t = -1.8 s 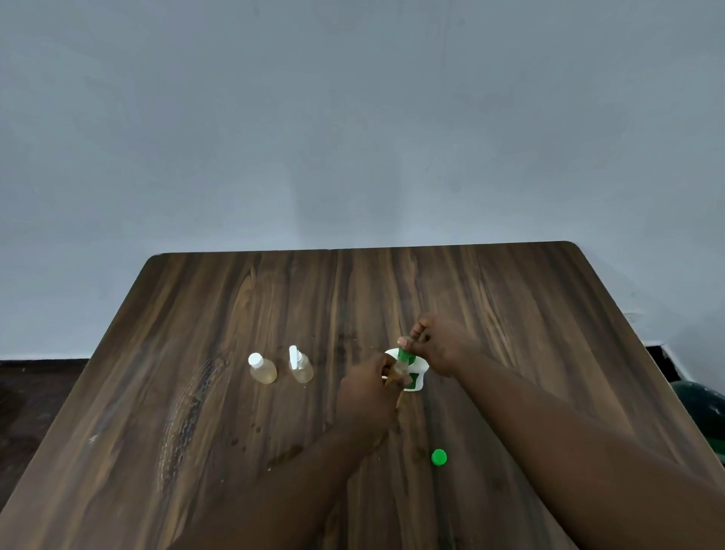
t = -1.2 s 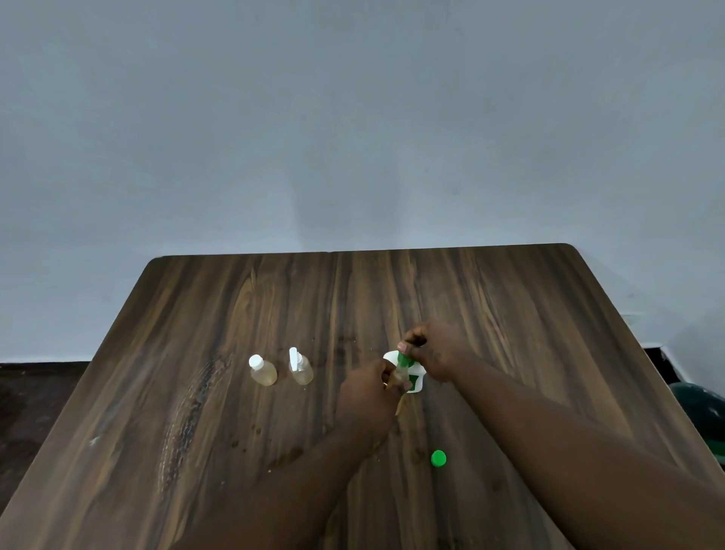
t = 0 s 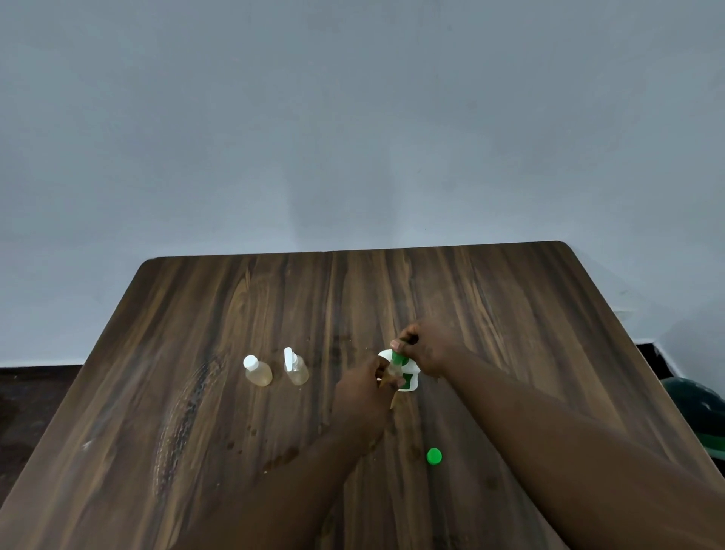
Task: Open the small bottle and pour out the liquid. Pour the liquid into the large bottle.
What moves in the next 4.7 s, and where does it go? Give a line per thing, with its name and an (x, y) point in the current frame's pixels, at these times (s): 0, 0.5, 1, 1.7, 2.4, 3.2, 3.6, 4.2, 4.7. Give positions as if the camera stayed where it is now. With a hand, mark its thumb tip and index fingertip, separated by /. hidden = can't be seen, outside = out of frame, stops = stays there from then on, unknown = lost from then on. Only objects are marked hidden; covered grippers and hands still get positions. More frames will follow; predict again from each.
small bottle of orange liquid: (394, 386) (359, 393) (341, 362) (361, 296) (346, 273) (355, 286) (355, 305) (358, 343) (359, 346)
green bottle cap: (434, 456) (434, 456) (400, 383) (365, 250) (328, 227) (345, 245) (355, 276) (355, 327) (355, 332)
left hand: (398, 375)/(395, 374) (355, 392)/(354, 378) (332, 362)/(334, 341) (361, 286)/(367, 268) (342, 254)/(353, 239) (350, 271)/(360, 260) (346, 297)/(349, 271) (236, 394)/(239, 378) (250, 415)/(254, 400)
right hand: (391, 343)/(398, 351) (427, 431)/(431, 423) (397, 395)/(395, 379) (374, 245)/(332, 238) (336, 218)/(310, 210) (349, 239)/(333, 238) (357, 287)/(358, 277) (350, 335)/(355, 322) (349, 339)/(353, 325)

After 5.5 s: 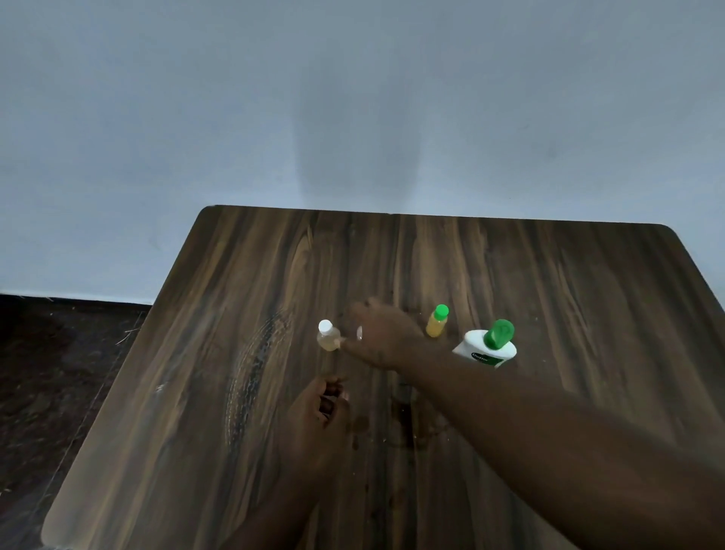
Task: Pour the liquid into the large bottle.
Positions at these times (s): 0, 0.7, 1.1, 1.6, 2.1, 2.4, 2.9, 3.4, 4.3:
small clear pump bottle: (400, 394) (434, 451) (461, 456) (451, 432) (473, 367) (476, 366) stops
white pump head with tube: (360, 332) (463, 446) (513, 454) (566, 443) stops
left hand: (341, 397)/(348, 383) (454, 473)/(451, 450) (495, 488)/(496, 449) (480, 459)/(478, 433) (505, 379)/(490, 373) (505, 373)/(496, 372) (507, 373)/(503, 366) (507, 373)/(496, 364) (509, 365)/(511, 361)
right hand: (339, 340)/(351, 316) (461, 456)/(454, 447) (489, 457)/(506, 458) (578, 462)/(569, 450) (549, 374)/(545, 361) (499, 314)/(496, 317) (491, 329)/(488, 334) (499, 324)/(495, 326) (499, 320)/(495, 328)

